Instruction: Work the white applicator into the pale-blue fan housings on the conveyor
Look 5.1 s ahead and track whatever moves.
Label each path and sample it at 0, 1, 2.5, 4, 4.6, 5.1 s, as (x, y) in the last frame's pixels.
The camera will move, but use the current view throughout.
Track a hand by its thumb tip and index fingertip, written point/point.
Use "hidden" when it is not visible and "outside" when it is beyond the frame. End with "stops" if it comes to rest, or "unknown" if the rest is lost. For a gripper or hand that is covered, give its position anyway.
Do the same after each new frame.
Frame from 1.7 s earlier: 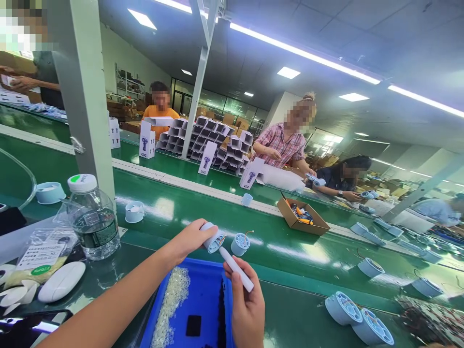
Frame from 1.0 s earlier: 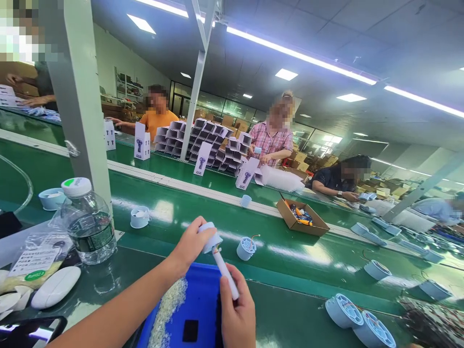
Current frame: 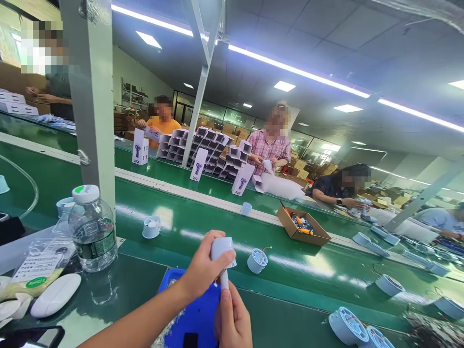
white applicator: (224, 280) (236, 272) (216, 295) (243, 284) (216, 290) (214, 291)
pale-blue fan housing: (223, 252) (200, 243) (241, 253) stops
pale-blue fan housing: (152, 227) (152, 227) (180, 223) (217, 250) (218, 250) (224, 258)
left hand: (232, 248)/(225, 248) (202, 251)/(206, 236) (188, 221)/(190, 213) (222, 237)/(218, 244) (215, 232)/(211, 245) (216, 237)/(209, 253)
right hand: (225, 289)/(212, 278) (237, 283)/(236, 274) (213, 294)/(214, 296) (245, 285)/(246, 284) (213, 293)/(206, 302) (214, 301)/(206, 283)

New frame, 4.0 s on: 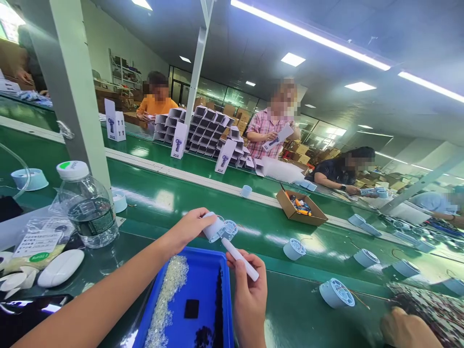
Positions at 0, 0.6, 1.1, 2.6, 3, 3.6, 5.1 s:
white applicator: (240, 259) (214, 264) (212, 265) (219, 259) (238, 249) (242, 253) (225, 262)
pale-blue fan housing: (214, 227) (216, 227) (224, 234) (234, 234) (221, 221) (214, 225) (199, 230)
left hand: (220, 216)/(216, 223) (213, 211)/(209, 224) (214, 216)/(207, 231) (228, 221)/(221, 230) (214, 235)/(210, 230) (216, 235)/(213, 228) (198, 228)/(204, 212)
right hand: (242, 260)/(243, 259) (211, 267)/(205, 275) (212, 274)/(205, 259) (219, 266)/(214, 248) (237, 254)/(224, 250) (243, 251)/(230, 250) (222, 261)/(224, 260)

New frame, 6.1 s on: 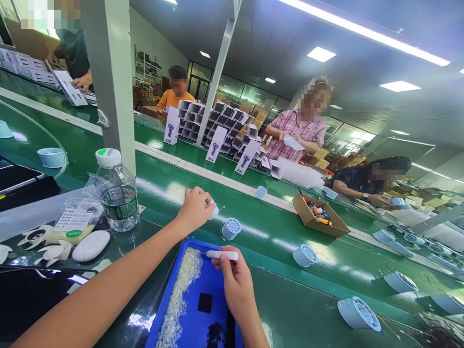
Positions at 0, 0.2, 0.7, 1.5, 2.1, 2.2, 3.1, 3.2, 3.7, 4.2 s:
white applicator: (222, 255) (227, 256) (234, 260) (248, 260) (227, 271) (228, 270) (226, 265) (227, 283) (254, 257) (257, 258)
pale-blue fan housing: (212, 210) (213, 209) (211, 209) (211, 199) (212, 197) (214, 196) (220, 204) (220, 206) (239, 220) (240, 221)
left hand: (213, 203)/(209, 208) (214, 201)/(209, 206) (214, 201)/(208, 205) (208, 189)/(209, 189) (211, 182)/(212, 185) (211, 182)/(213, 186) (216, 187)/(218, 193) (218, 189)/(218, 196) (236, 205)/(225, 213) (239, 209)/(226, 216)
right hand: (223, 254)/(219, 250) (228, 253)/(224, 253) (235, 256)/(231, 262) (247, 255)/(243, 262) (224, 265)/(222, 271) (225, 265)/(227, 273) (215, 267)/(221, 279) (215, 274)/(221, 286) (256, 265)/(254, 252) (257, 264)/(255, 251)

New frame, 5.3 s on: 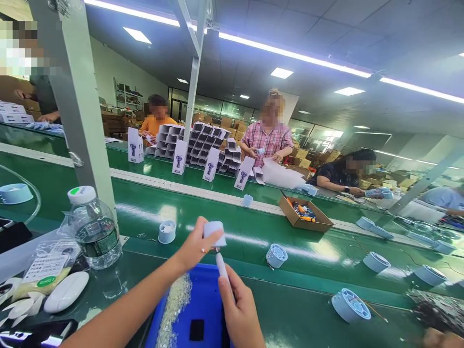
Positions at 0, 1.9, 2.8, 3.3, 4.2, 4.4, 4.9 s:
white applicator: (222, 268) (236, 276) (230, 274) (221, 283) (241, 271) (242, 272) (237, 271)
pale-blue fan housing: (215, 234) hidden (239, 246) stops
pale-blue fan housing: (167, 232) hidden (189, 229) (188, 213) (217, 233) (215, 234) (221, 232)
right hand: (221, 279)/(217, 263) (235, 271)/(234, 273) (229, 270)/(227, 274) (218, 281)/(216, 284) (244, 273)/(244, 271) (245, 273)/(244, 271) (236, 273)/(234, 266)

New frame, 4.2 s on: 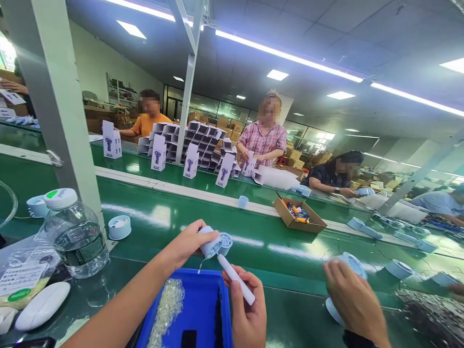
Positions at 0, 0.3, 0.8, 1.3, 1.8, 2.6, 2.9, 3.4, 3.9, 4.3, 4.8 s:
white applicator: (236, 278) (237, 279) (232, 278) (224, 280) (217, 282) (206, 287) (229, 282) (229, 279) (228, 280) (216, 292) (231, 287)
pale-blue fan housing: (210, 242) (207, 242) (215, 241) (212, 252) (183, 232) (230, 254) stops
pale-blue fan housing: (120, 227) (120, 227) (120, 227) (120, 227) (120, 227) (150, 232) (159, 234) (170, 221) (170, 220) (168, 218) (190, 235)
left hand: (220, 231)/(207, 235) (221, 232)/(208, 235) (223, 228)/(211, 238) (214, 227)/(209, 241) (201, 236)/(194, 224) (169, 240)/(168, 224) (168, 235)/(169, 223) (185, 217)/(179, 208) (187, 216)/(177, 207) (181, 203)/(181, 206) (204, 220)/(201, 228)
right hand: (239, 281)/(239, 278) (240, 281)/(239, 277) (230, 280)/(229, 272) unknown

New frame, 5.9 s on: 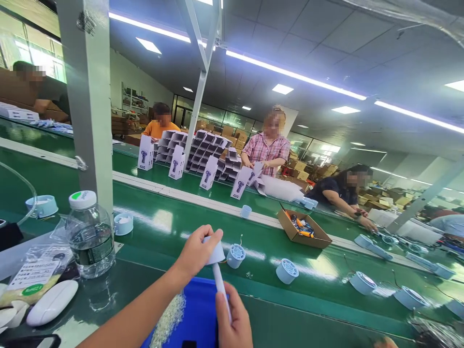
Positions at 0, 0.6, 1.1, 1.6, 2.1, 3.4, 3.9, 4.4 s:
white applicator: (221, 289) (222, 280) (208, 296) (211, 304) (230, 286) (238, 290) (239, 290) (221, 286)
pale-blue fan housing: (215, 250) (216, 248) (194, 246) (195, 250) stops
pale-blue fan housing: (123, 223) (123, 223) (123, 223) (136, 228) (170, 222) (213, 244) (223, 249) (234, 254)
left hand: (223, 234)/(211, 246) (226, 241)/(214, 242) (199, 252)/(204, 240) (161, 235)/(161, 227) (176, 216)/(174, 213) (217, 236)/(206, 241) (227, 244)/(214, 246) (226, 241)/(218, 254)
right hand: (221, 292)/(217, 286) (223, 290)/(216, 279) (210, 291)/(206, 293) (209, 293)/(209, 304) (229, 282)/(226, 285) (241, 297)/(241, 288) (240, 292)/(239, 281) (224, 297)/(213, 284)

